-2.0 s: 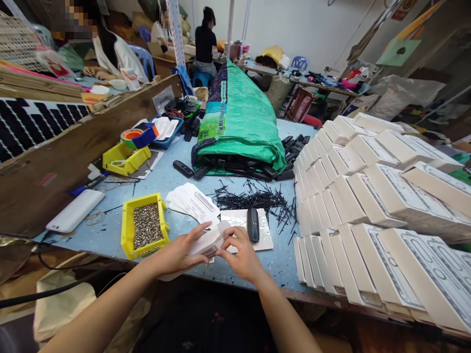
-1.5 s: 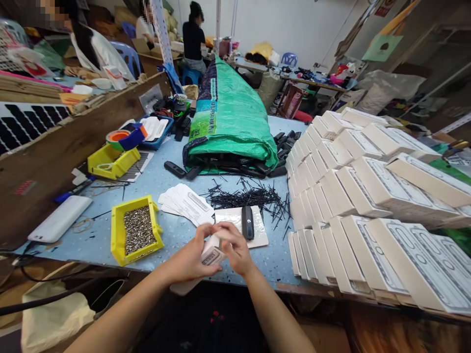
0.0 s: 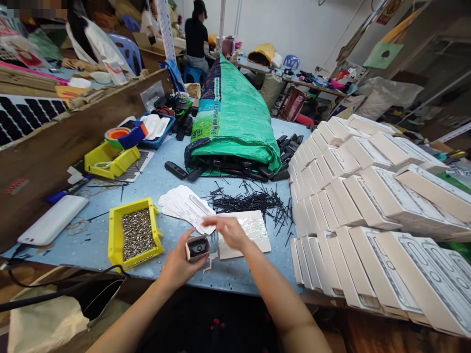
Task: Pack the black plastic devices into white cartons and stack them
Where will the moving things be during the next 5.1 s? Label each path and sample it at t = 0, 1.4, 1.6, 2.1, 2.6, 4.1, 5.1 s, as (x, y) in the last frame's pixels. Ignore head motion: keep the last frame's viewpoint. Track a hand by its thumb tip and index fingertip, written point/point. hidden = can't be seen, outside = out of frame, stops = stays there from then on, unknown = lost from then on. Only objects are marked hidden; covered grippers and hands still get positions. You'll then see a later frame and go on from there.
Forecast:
white carton: (197, 250) (209, 241) (210, 248) outside outside hidden hidden
left hand: (205, 254)/(191, 229) (216, 246)/(204, 215) (218, 246)/(207, 215) (182, 229)/(170, 207) (150, 231)/(152, 234) (227, 243)/(213, 246) (226, 246)/(231, 244)
right hand: (213, 220)/(205, 217) (211, 240)/(204, 230) (213, 242)/(207, 230) (416, 314)/outside (268, 208)/(270, 196) (258, 221)/(257, 224) (264, 220)/(262, 224)

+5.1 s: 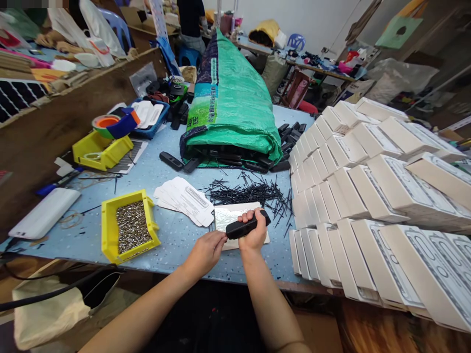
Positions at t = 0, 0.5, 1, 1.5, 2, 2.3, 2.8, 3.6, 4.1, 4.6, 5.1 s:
black plastic device: (247, 226) (253, 222) (252, 225) (252, 225) (251, 224) (246, 228) (194, 239) hidden hidden hidden hidden
white carton: hidden (192, 203) (200, 246) (200, 255) (197, 253) (196, 230) (196, 241) (202, 231) (204, 234) (204, 236) (212, 246)
left hand: (223, 239)/(229, 237) (181, 208)/(194, 199) (206, 260)/(211, 231) (217, 257)/(208, 217) (202, 232)/(197, 212) (187, 221)/(194, 217) (202, 246)/(191, 224) (205, 241)/(202, 214) (208, 244)/(198, 214) (210, 244)/(202, 215) (204, 237)/(196, 211)
right hand: (262, 213)/(261, 217) (250, 209)/(259, 203) (206, 244)/(206, 238) (216, 238)/(208, 226) (249, 233)/(235, 222) (244, 232)/(253, 215) (217, 176)/(216, 175) (242, 191)/(236, 190) (219, 222)/(219, 210) (205, 235)/(201, 223) (209, 278)/(224, 227)

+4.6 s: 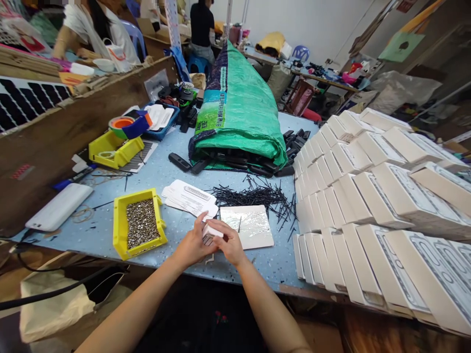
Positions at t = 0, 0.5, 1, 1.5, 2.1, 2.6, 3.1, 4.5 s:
white carton: (210, 234) (219, 244) outside outside hidden hidden hidden hidden
black plastic device: hidden hidden hidden hidden (226, 188) (237, 215) (262, 231) (258, 225)
white carton: hidden hidden hidden hidden hidden hidden (192, 198) (206, 247)
right hand: (213, 233)/(208, 222) (216, 276)/(232, 226) outside (254, 209)/(256, 201) (219, 181)/(217, 176) (245, 205)/(247, 206) (251, 220)/(254, 222) (220, 241)/(211, 225)

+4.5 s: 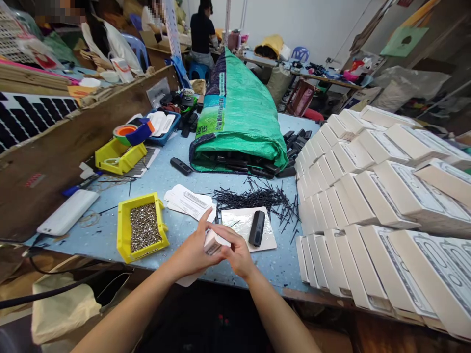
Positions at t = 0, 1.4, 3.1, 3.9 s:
black plastic device: (257, 227) (208, 235) hidden hidden
white carton: (206, 250) (208, 237) outside (467, 260)
left hand: (223, 255)/(211, 210) (213, 248)/(207, 223) (151, 220)/(154, 215) (146, 220)/(148, 217)
right hand: (219, 244)/(211, 228) (233, 222)/(230, 220) outside (239, 185)/(242, 180)

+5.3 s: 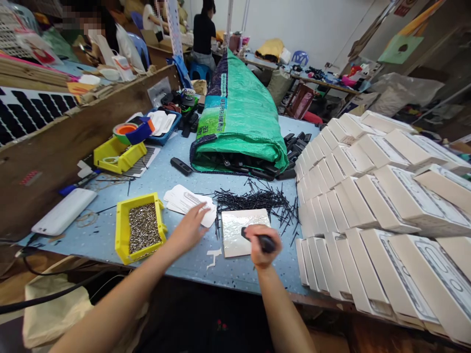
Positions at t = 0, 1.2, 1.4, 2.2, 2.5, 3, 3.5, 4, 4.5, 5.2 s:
black plastic device: (259, 238) (252, 231) (256, 227) (256, 227) (256, 227) (237, 229) (204, 239) hidden hidden hidden
white carton: (193, 203) (201, 211) (205, 241) (207, 251) (203, 250) (211, 232) (203, 240) (208, 234) (208, 238) outside
left hand: (208, 225)/(213, 208) (197, 223)/(204, 223) (213, 249)/(217, 245) (222, 250)/(214, 215) (219, 245)/(210, 210) (202, 225)/(210, 225) (209, 249)/(200, 227) (212, 241)/(205, 218) (217, 239)/(203, 210) (296, 267)/(294, 235)
right hand: (245, 227)/(250, 226) (253, 219)/(254, 212) (215, 238)/(213, 222) (218, 242)/(211, 230) (228, 241)/(218, 225) (231, 238)/(247, 222) (208, 190)/(205, 189) (215, 232)/(213, 227) (210, 234)/(204, 224) outside

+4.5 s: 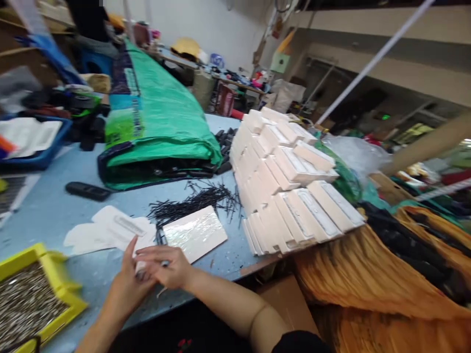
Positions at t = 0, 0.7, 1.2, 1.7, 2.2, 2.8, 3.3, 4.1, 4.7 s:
white carton: (146, 268) (399, 200) (359, 208) hidden hidden hidden hidden hidden hidden
black plastic device: (87, 191) (87, 191) (87, 191) (87, 191) (87, 191) (151, 204) (190, 230) (200, 238) (204, 232)
left hand: (161, 263)/(136, 237) (236, 252)/(230, 225) (322, 246)/(301, 206) (157, 239)/(151, 216) (50, 298)/(60, 302) (39, 290)/(44, 285) (158, 247)/(157, 245) (139, 246)/(151, 222) (107, 256)/(123, 233)
right hand: (144, 263)/(135, 254) (384, 206)/(399, 193) (362, 203)/(354, 199) (226, 251)/(221, 244) (107, 213)/(112, 200) (134, 212)/(136, 198) (188, 213)/(185, 202) (187, 232)/(190, 234) (202, 217)/(203, 213)

